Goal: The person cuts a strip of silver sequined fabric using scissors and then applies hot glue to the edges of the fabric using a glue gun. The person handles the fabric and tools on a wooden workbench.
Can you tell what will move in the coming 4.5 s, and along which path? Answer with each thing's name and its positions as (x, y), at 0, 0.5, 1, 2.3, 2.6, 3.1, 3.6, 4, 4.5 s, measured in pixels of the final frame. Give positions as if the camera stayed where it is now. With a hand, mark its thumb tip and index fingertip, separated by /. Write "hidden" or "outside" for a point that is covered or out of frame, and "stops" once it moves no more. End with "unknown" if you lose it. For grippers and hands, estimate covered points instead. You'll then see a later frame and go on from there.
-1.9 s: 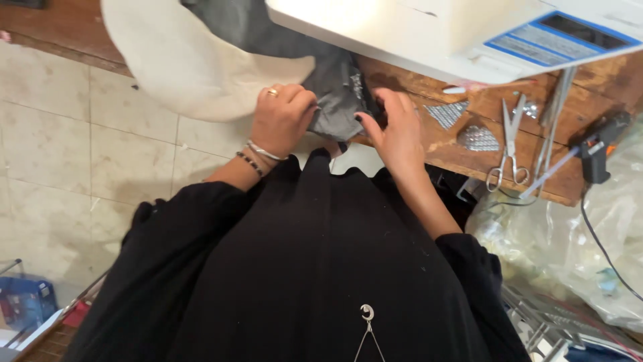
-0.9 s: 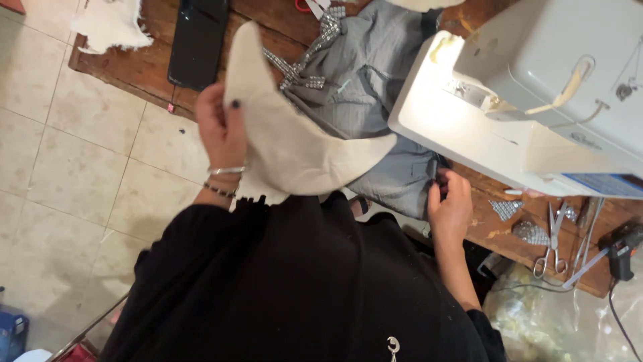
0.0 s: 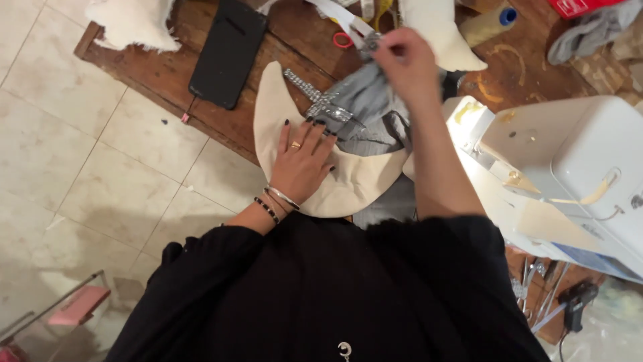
gray fabric with sequin trim: (372, 126) (389, 122) (385, 128) (383, 203) stops
rounded silver sequined patch: (512, 279) (512, 279) (512, 279) (512, 279) (515, 281) (530, 298) (528, 290) (542, 298) (518, 295)
triangular silver sequined scrap: (492, 254) (492, 254) (492, 254) (492, 254) (492, 254) (492, 254) (492, 254) (508, 269) (526, 288)
narrow silver sequined strip: hidden hidden hidden hidden (446, 237) (498, 283) (454, 253) (423, 232) (423, 232)
left hand: (331, 163)/(333, 137) (342, 116)/(338, 88) (325, 95)/(319, 86) unknown
right hand: (380, 46)/(382, 44) (439, 25)/(460, 55) (427, 235)/(423, 230) (482, 294)/(486, 288) (514, 292)/(546, 289) (541, 315)/(560, 299) (522, 300)/(550, 292) (539, 312)/(563, 303) (521, 305)/(531, 287)

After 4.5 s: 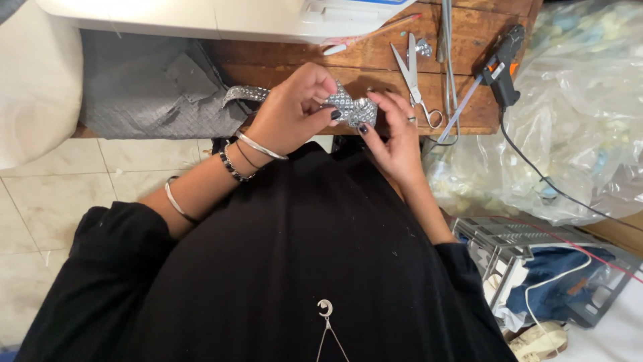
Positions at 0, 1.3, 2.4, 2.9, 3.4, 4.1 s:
rounded silver sequined patch: (363, 113) (378, 140) (372, 107) stops
triangular silver sequined scrap: (339, 102) (354, 113) (377, 148) (377, 147) (369, 141) (366, 125)
left hand: (334, 112)/(332, 94) (348, 123)/(359, 95) (363, 154)/(380, 151) (362, 146)/(377, 124) (359, 141)/(363, 130) (357, 116)/(360, 114)
right hand: (370, 125)/(373, 93) (376, 134)/(383, 132) (374, 155)/(381, 123) (379, 151)/(381, 143) (389, 145)/(386, 144) (377, 137)/(379, 137)

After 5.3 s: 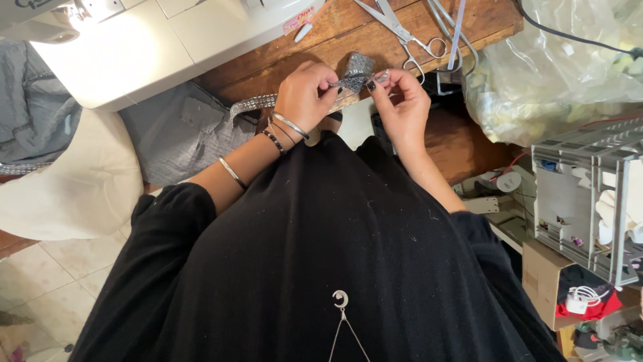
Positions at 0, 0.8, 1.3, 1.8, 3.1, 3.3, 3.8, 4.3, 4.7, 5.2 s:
silver scissors: (403, 34) (403, 34) (403, 34) (403, 34) (403, 34) (403, 34) (399, 25) (439, 42) (296, 122) (344, 113)
triangular silver sequined scrap: (355, 82) (353, 83) (351, 91) (352, 84) (350, 91) (283, 75) (221, 93) (268, 97) (255, 80) (255, 80)
left hand: (332, 90)/(334, 86) (333, 85)/(330, 87) (328, 90)/(325, 93) (333, 89)/(334, 75) (331, 87)/(335, 69) (283, 77)/(283, 62) (210, 99)/(207, 92) (219, 122)/(232, 97) (176, 150)/(167, 132) (146, 166)/(145, 158)
right hand: (374, 84)/(379, 82) (369, 84)/(372, 81) (368, 94)/(369, 92) (369, 79)/(368, 75) (371, 91)/(370, 81) (420, 48)/(417, 43) (418, 80)/(423, 42) (443, 88)/(440, 67) (321, 149)/(326, 131) (343, 151)/(359, 134)

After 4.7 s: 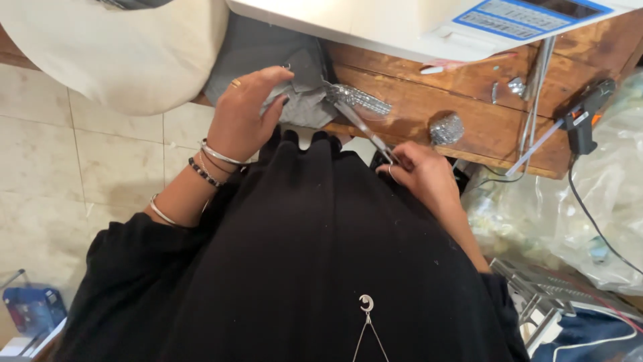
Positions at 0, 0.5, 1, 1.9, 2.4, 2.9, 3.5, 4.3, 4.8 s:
silver scissors: (370, 136) (418, 159) (371, 155) (277, 84) (384, 101) (448, 162) (493, 148) (499, 154) (489, 144)
wide silver sequined strip: hidden hidden hidden hidden (343, 140) (408, 184) (447, 145) (455, 138) (457, 135)
left hand: (281, 98)/(290, 80) (251, 96)/(253, 87) (284, 75)/(293, 80) (307, 130)/(296, 124) (352, 153)/(343, 116) (421, 200)/(426, 191) (448, 138)/(450, 141) (455, 137)/(458, 133) (455, 135)/(460, 130)
right hand: (382, 174)/(396, 163) (410, 192)/(429, 187) (372, 185)/(377, 184) (313, 102)/(300, 81) (366, 145)/(371, 138) (423, 197)/(431, 162) (462, 158)/(464, 165) (470, 157)/(480, 153) (460, 150)/(479, 141)

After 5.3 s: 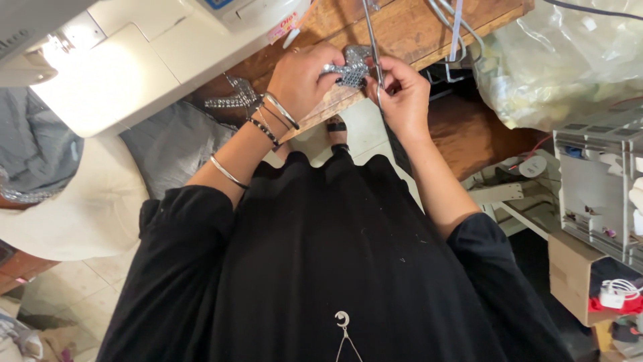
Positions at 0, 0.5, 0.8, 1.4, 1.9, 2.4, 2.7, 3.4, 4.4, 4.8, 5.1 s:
silver scissors: (375, 50) (375, 49) (401, 51) (360, 147) (354, 130) (353, 135) (349, 137) (340, 136) (326, 129) (395, 66) (387, 11)
wide silver sequined strip: (345, 72) (342, 72) (341, 74) (341, 76) (339, 89) (332, 108) (325, 111) (311, 115) (294, 120) (251, 128) (226, 109)
left hand: (338, 72)/(339, 67) (332, 74)/(336, 66) (333, 74)/(336, 65) (336, 81)/(339, 70) (337, 90)/(340, 82) (335, 103)/(337, 96) (328, 106)/(328, 98) (311, 106)/(312, 106) (287, 111)/(284, 119) (220, 111)/(239, 101) (296, 75)/(286, 63)
right hand: (365, 78)/(370, 62) (367, 77)/(372, 59) (383, 80)/(391, 70) (362, 180)/(368, 181) (355, 166)/(352, 171) (353, 173)/(357, 176) (347, 172)/(356, 176) (348, 171)/(353, 174) (332, 165)/(344, 167) (402, 113)/(403, 89) (408, 52)/(406, 30)

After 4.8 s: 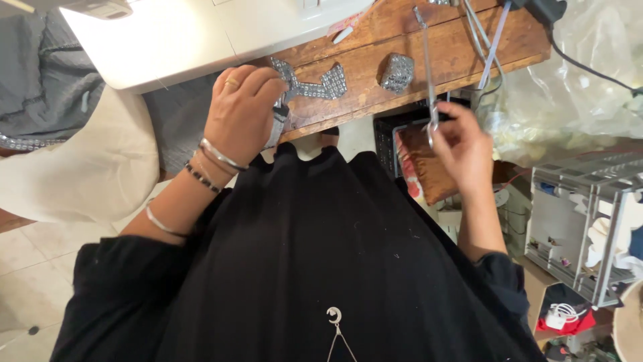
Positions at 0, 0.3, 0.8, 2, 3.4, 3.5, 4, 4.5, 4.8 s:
silver scissors: (430, 85) (428, 35) (432, 42) stops
rounded silver sequined patch: (397, 72) (397, 72) (397, 84) (417, 88) (412, 70) (411, 69) (404, 106) (400, 107) (398, 104)
wide silver sequined strip: (278, 116) (258, 93) stops
small silver sequined piece: (335, 80) (338, 84) (364, 107) (395, 101) (406, 81) (406, 80) hidden hidden hidden
left hand: (264, 93)/(286, 88) (337, 74)/(329, 60) (368, 95)/(363, 90) (397, 117)/(398, 90) (400, 89)/(404, 65) (400, 89)/(405, 67) (389, 120)/(401, 87) (388, 115)/(401, 88) (381, 112)/(395, 102)
right hand: (430, 129)/(437, 108) (441, 75)/(445, 55) (386, 104)/(377, 68) (403, 115)/(404, 101) (412, 89)/(419, 88) (413, 88)/(420, 87) (407, 108)/(415, 98) (400, 112)/(413, 88) (405, 111)/(414, 86)

